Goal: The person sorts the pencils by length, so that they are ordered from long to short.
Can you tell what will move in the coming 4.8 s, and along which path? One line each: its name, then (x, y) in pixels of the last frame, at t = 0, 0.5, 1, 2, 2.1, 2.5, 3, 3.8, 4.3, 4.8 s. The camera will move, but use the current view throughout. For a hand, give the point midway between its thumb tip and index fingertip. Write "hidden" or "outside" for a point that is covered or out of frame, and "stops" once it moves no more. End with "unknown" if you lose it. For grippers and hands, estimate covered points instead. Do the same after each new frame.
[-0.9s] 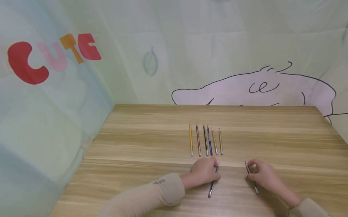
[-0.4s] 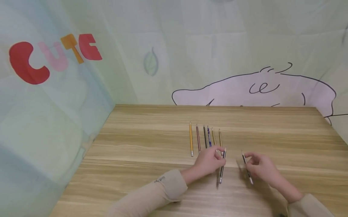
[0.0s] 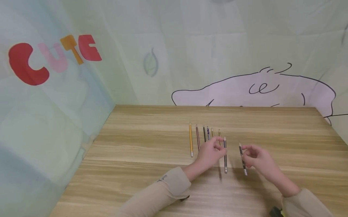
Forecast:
dark striped pencil with silver end: (226, 156) (230, 153) (230, 153) (229, 142) stops
short black patterned pencil: (243, 160) (238, 156) (237, 155) (239, 145) stops
left hand: (219, 144) (223, 142) (223, 142) (221, 134) (221, 133) (220, 134) (219, 134) (219, 135) stops
right hand: (234, 152) (230, 150) (229, 149) (231, 140) (231, 138) stops

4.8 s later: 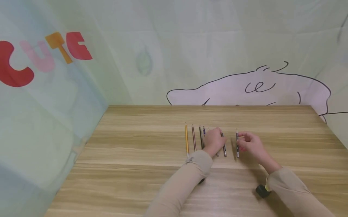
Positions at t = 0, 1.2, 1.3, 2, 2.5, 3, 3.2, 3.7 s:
short black patterned pencil: (238, 144) (232, 144) (228, 145) (227, 146) (231, 145) stops
right hand: (230, 138) (226, 138) (226, 138) (220, 139) stops

